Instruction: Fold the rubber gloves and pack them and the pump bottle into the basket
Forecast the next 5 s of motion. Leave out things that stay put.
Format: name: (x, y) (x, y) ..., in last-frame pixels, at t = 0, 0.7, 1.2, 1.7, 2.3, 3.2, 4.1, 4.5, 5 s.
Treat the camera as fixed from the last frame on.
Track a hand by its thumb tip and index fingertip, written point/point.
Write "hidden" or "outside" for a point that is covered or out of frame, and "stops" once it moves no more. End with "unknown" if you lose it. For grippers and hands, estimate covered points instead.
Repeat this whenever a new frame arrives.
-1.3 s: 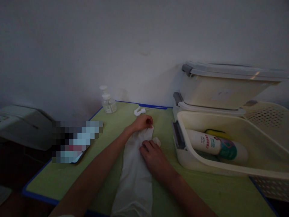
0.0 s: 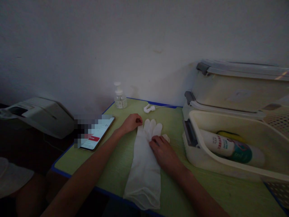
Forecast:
white rubber gloves: (145, 159) (146, 162) (149, 160) (148, 158) (149, 157) (148, 154) (148, 153) (147, 157) (146, 159)
left hand: (141, 123)/(142, 123) (150, 141)/(148, 127) (145, 180)/(152, 175) (139, 209)/(149, 196) (151, 182)/(152, 175) (153, 174)/(161, 162) (151, 170)/(161, 159) (153, 201)/(155, 180) (135, 202)/(145, 198)
right hand: (153, 147)/(150, 146) (155, 145)/(153, 144) (161, 148)/(155, 147) (163, 142)/(165, 133) (163, 140)/(166, 127) (161, 138)/(164, 128) (158, 147)/(155, 143) (156, 148)/(151, 151) (155, 150)/(150, 153)

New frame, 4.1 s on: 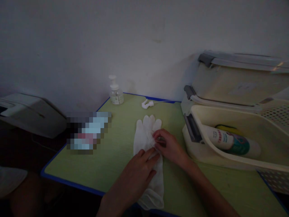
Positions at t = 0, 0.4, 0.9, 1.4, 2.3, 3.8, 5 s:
white rubber gloves: (148, 151) (148, 154) (147, 156) (147, 158) (151, 145) (149, 130) (151, 128)
left hand: (153, 168)/(162, 156) (156, 198)/(157, 177) (138, 201)/(148, 196) (143, 204)/(149, 205) (147, 148)/(149, 150) (153, 114)/(151, 116) (157, 134)/(157, 123)
right hand: (159, 143)/(155, 140) (156, 145)/(151, 148) (156, 147)/(151, 150) (155, 146)/(151, 150) (157, 148)/(150, 149) (161, 141)/(157, 138) (157, 144)/(154, 138)

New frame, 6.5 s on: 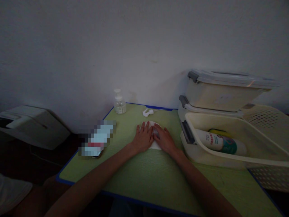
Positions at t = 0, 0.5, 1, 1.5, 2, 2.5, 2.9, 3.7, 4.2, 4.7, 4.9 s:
white rubber gloves: (153, 135) (150, 134) (150, 132) (151, 135) (154, 157) (151, 155) (154, 153) (154, 148) (154, 148) (156, 153) (153, 150)
left hand: (152, 135)/(152, 126) (144, 150)/(146, 147) (145, 144)/(146, 144) (146, 127)/(146, 130) (147, 143)/(144, 144) (144, 136)/(144, 136) (151, 140)/(154, 136) (164, 161)/(162, 142) unknown
right hand: (154, 134)/(152, 125) (158, 150)/(155, 146) (162, 144)/(158, 143) (165, 133)/(159, 132) (175, 155)/(167, 150) (163, 147)/(155, 141) (162, 141)/(155, 135) (168, 143)/(161, 137) (167, 144)/(161, 138) (166, 141)/(158, 133) (157, 145)/(154, 134)

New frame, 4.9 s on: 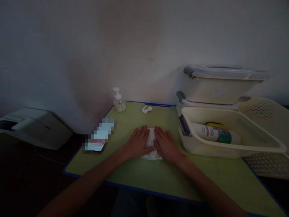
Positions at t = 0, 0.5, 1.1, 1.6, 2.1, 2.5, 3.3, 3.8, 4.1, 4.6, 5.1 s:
white rubber gloves: (152, 144) (151, 143) (148, 144) (151, 144) (151, 144) (152, 142) (151, 142) (151, 147) (151, 150) stops
left hand: (155, 146)/(149, 129) (154, 144)/(148, 128) (144, 134)/(142, 128) (147, 136)/(146, 122) (147, 139)/(148, 121) (147, 137)/(147, 121) (146, 141)/(144, 119) (144, 141)/(142, 141) (141, 141)/(143, 144) (135, 152)/(143, 149) (142, 158)/(141, 160)
right hand: (156, 139)/(153, 129) (151, 143)/(151, 131) (152, 142)/(147, 140) (158, 135)/(155, 128) (158, 138)/(158, 122) (159, 138)/(157, 123) (157, 141)/(158, 120) (159, 143)/(156, 144) (162, 146)/(157, 147) (167, 157)/(159, 153) (161, 159)/(160, 162)

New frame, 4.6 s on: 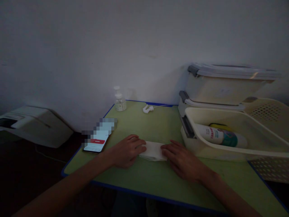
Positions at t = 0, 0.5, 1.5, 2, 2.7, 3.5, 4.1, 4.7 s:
left hand: (136, 153)/(144, 151) (143, 160)/(143, 163) (146, 159)/(148, 155) (143, 152)/(143, 144) (148, 155)/(148, 157) (146, 143)/(146, 148) (148, 143)/(149, 146) (147, 149)/(150, 148)
right hand: (170, 160)/(161, 156) (164, 162)/(162, 164) (162, 160)/(164, 161) (163, 159)/(157, 143) (163, 157)/(162, 157) (164, 146)/(165, 153) (163, 147)/(161, 149) (164, 152)/(160, 147)

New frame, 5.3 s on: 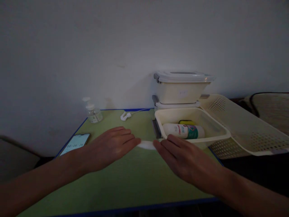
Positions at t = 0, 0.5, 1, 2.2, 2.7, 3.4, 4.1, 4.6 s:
white rubber gloves: (147, 145) (186, 124) (180, 137) (179, 143) (179, 141) stops
left hand: (132, 143)/(140, 144) (172, 122)/(171, 123) (168, 132)/(169, 134) (168, 136)/(170, 138) (172, 143)/(171, 144) (175, 130)/(174, 136) (177, 127)/(178, 132) (136, 130)/(136, 135)
right hand: (163, 150)/(152, 146) (199, 125)/(193, 128) (192, 136)/(191, 138) unknown

